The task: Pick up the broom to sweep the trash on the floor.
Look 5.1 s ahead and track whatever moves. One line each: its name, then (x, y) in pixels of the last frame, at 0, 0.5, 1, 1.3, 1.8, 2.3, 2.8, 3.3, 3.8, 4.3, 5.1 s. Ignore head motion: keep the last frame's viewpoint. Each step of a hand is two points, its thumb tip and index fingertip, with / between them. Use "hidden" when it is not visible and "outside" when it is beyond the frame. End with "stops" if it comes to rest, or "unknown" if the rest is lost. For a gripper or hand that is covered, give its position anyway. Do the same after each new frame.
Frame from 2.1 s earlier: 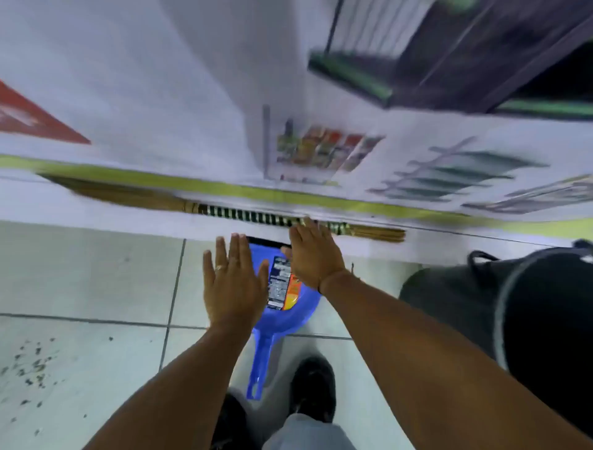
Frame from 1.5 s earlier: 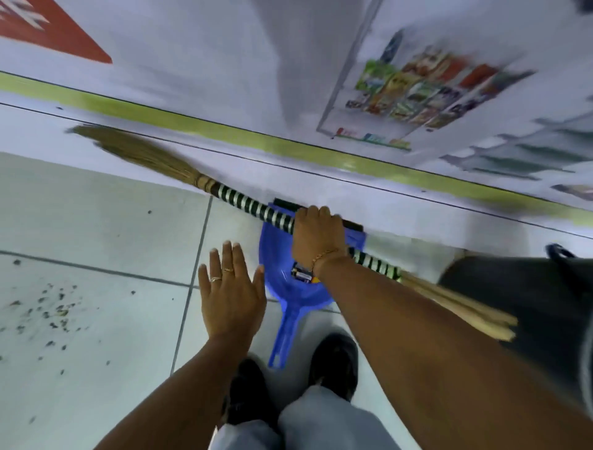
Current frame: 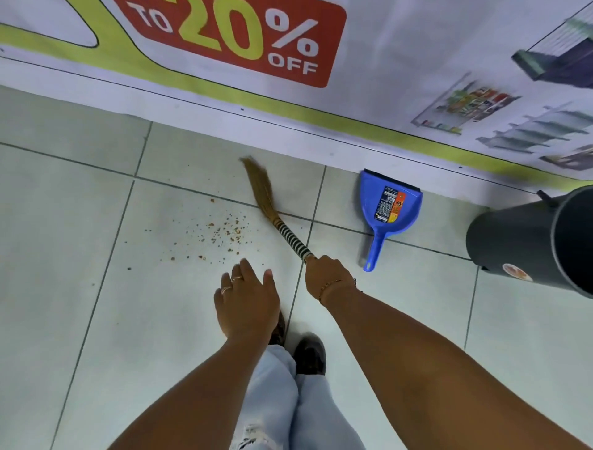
straw broom with striped handle: (301, 250) (329, 284) (242, 340) (192, 351) (183, 428) (135, 396) (56, 413) (62, 392) (87, 394) outside (174, 389)
small brown crumbs: (222, 233) (222, 233) (222, 233) (185, 247) (126, 299) (175, 254) (203, 231) stops
left hand: (266, 275)/(242, 268) (261, 318)/(243, 320) (188, 366)/(172, 366) (140, 396)/(123, 406) (120, 409)/(121, 387) (69, 420)/(74, 403) (13, 448)/(35, 428) outside outside/(23, 425) (42, 446)/(52, 443) (121, 437)/(114, 410)
right hand: (315, 265)/(314, 259) (348, 316)/(341, 290) (255, 352)/(261, 337) (211, 368)/(219, 344) (200, 432)/(212, 416) (152, 406)/(167, 384) (90, 433)/(106, 396) (91, 389)/(104, 390) (120, 403)/(139, 384) outside/(146, 438) (214, 406)/(217, 369)

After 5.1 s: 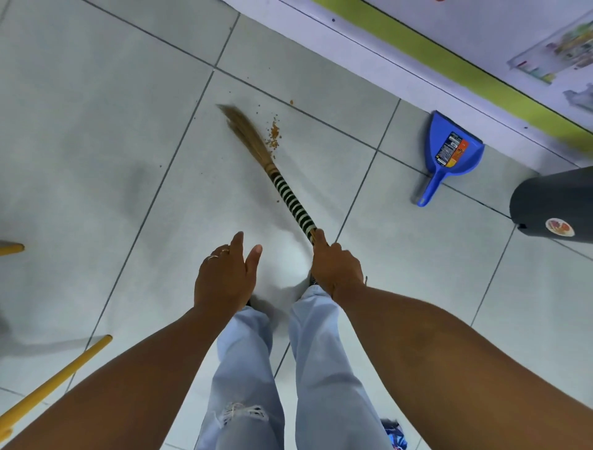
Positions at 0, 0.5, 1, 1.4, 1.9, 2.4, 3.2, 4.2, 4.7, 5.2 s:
straw broom with striped handle: (304, 220) (356, 246) (368, 196) (323, 210) (215, 224) (211, 200) (196, 153) (152, 75) (137, 83) (109, 41)
left hand: (256, 248)/(238, 234) (305, 229)/(283, 222) (335, 200)/(308, 194) (291, 201)/(262, 186) (123, 174)/(113, 162) (106, 163)/(102, 151) (89, 130)/(85, 124) (35, 30)/(37, 33) (43, 14)/(53, 22) (24, 11)/(29, 15)
right hand: (319, 253)/(319, 229) (377, 263)/(368, 245) (391, 213)/(378, 197) (359, 247)/(343, 215) (221, 235)/(228, 237) (202, 215)/(211, 218) (186, 168)/(194, 178) (134, 83)/(143, 97) (118, 88)/(125, 100) (76, 56)/(115, 59)

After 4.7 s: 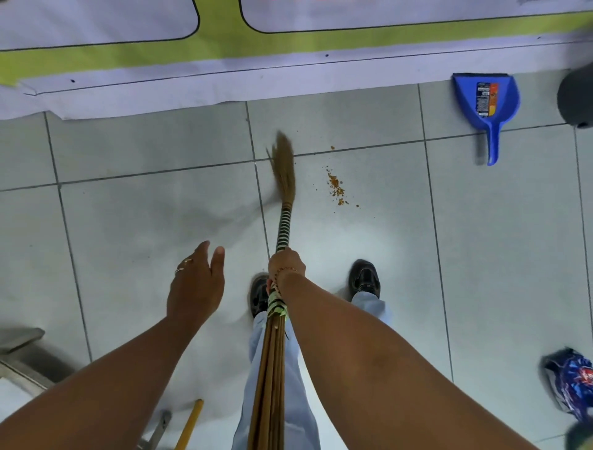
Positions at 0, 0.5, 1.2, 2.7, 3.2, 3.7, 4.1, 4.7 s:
straw broom with striped handle: (283, 243) (271, 234) (294, 209) (474, 156) (490, 180) (461, 232) (443, 245) (450, 286)
small brown crumbs: (336, 187) (336, 187) (336, 187) (336, 187) (336, 187) (336, 187) (327, 196) (326, 197)
left hand: (220, 250)/(207, 244) (200, 256)/(183, 250) (194, 214)/(181, 210) (459, 142)/(426, 151) (459, 198)/(427, 202) (428, 238)/(401, 236) (416, 268)/(389, 263) (412, 287)/(387, 281)
right hand: (279, 259)/(278, 261) (268, 267)/(277, 243) (284, 226)/(274, 230) (499, 164)/(481, 162) (529, 206)/(506, 191) (481, 245)/(474, 248) (468, 269)/(451, 255) (465, 300)/(460, 303)

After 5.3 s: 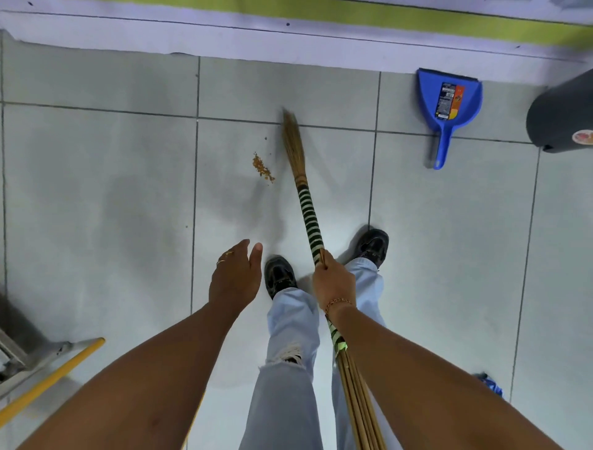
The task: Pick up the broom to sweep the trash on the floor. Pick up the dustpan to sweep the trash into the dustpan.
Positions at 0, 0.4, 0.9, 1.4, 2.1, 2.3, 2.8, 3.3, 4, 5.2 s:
straw broom with striped handle: (315, 240) (342, 182) (346, 194) (432, 188) (540, 151) (505, 167) (472, 184) (521, 163) (375, 162) (336, 206)
blue plastic dustpan: (448, 106) (448, 106) (448, 106) (448, 106) (448, 106) (448, 106) (445, 109) (466, 127) (287, 187) (242, 205)
left hand: (257, 247)/(247, 242) (267, 242)/(255, 236) (292, 213)/(277, 206) (359, 185)/(333, 179) (494, 138)/(475, 128) (472, 144)/(457, 137) (440, 149)/(428, 139) (445, 170)/(431, 161) (265, 247)/(254, 233) (231, 247)/(219, 231)
right hand: (327, 264)/(320, 250) (353, 198)/(356, 198) (365, 208)/(361, 201) (452, 212)/(453, 197) (547, 164)/(541, 180) (508, 180)/(505, 193) (469, 196)/(467, 201) (526, 176)/(522, 184) (382, 177)/(391, 180) (340, 219)/(344, 211)

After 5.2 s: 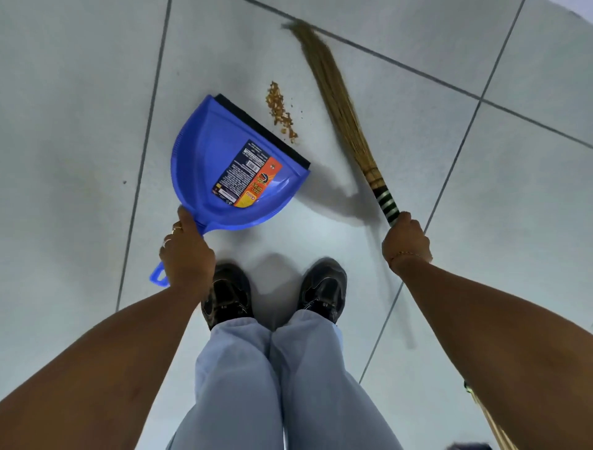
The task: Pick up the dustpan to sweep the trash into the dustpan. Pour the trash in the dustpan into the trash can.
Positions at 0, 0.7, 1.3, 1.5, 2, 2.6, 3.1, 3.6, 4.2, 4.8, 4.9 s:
straw broom with striped handle: (391, 212) (390, 222) (368, 230) (352, 184) (317, 204) (311, 212) (300, 206) (316, 232) hidden outside outside
blue plastic dustpan: (232, 173) (221, 178) (190, 184) (181, 187) (160, 192) (171, 199) (136, 220) (78, 181) hidden hidden hidden
small brown crumbs: (279, 109) (226, 166) (199, 172) (188, 175) (171, 180) (178, 187) (144, 205) (110, 161) hidden outside outside
left hand: (197, 243)/(179, 208) (181, 248)/(170, 223) (155, 255)/(141, 230) (151, 264)/(139, 242) (142, 268)/(123, 241) (159, 274)/(141, 251) (140, 299)/(118, 279) (95, 310)/(72, 283) unknown
right hand: (394, 236)/(401, 222) (396, 246)/(401, 231) (380, 248)/(380, 233) (355, 203)/(362, 190) (336, 216)/(330, 201) (326, 225)/(322, 212) (319, 223)/(314, 209) (327, 268)/(331, 232) unknown

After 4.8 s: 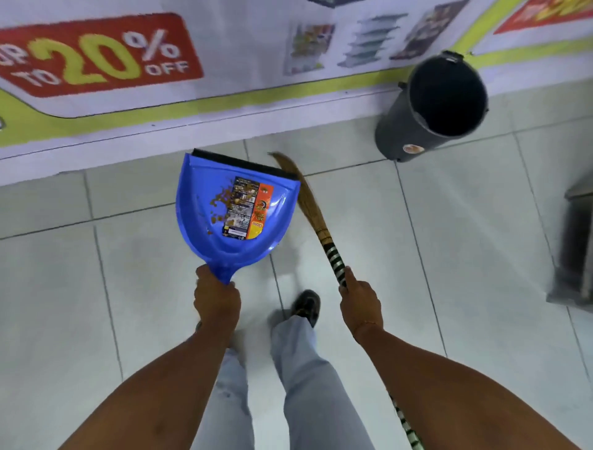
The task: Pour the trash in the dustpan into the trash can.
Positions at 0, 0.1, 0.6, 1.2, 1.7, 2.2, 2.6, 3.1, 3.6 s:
straw broom with striped handle: (339, 271) (354, 267) (405, 203) (465, 156) (482, 139) (472, 136) (442, 136) (337, 141) (280, 107)
blue plastic dustpan: (235, 211) (268, 201) (370, 117) (460, 78) (470, 70) (469, 68) (401, 62) (283, 89) (260, 154)
small brown crumbs: (225, 200) (260, 190) (366, 105) (458, 70) hidden hidden hidden hidden hidden
left hand: (228, 286)/(211, 273) (262, 271)/(246, 257) (336, 166)/(332, 157) (439, 108)/(429, 102) (462, 91)/(460, 73) (458, 98)/(447, 89) (393, 98)/(375, 99) (274, 139)/(260, 140) (260, 194)/(251, 194)
right hand: (344, 284)/(348, 261) (363, 279)/(364, 257) (418, 209)/(408, 208) (481, 155)/(467, 159) (497, 135)/(482, 142) (489, 137)/(470, 137) (468, 144)/(448, 137) (357, 141)/(351, 141) (309, 101)/(303, 100)

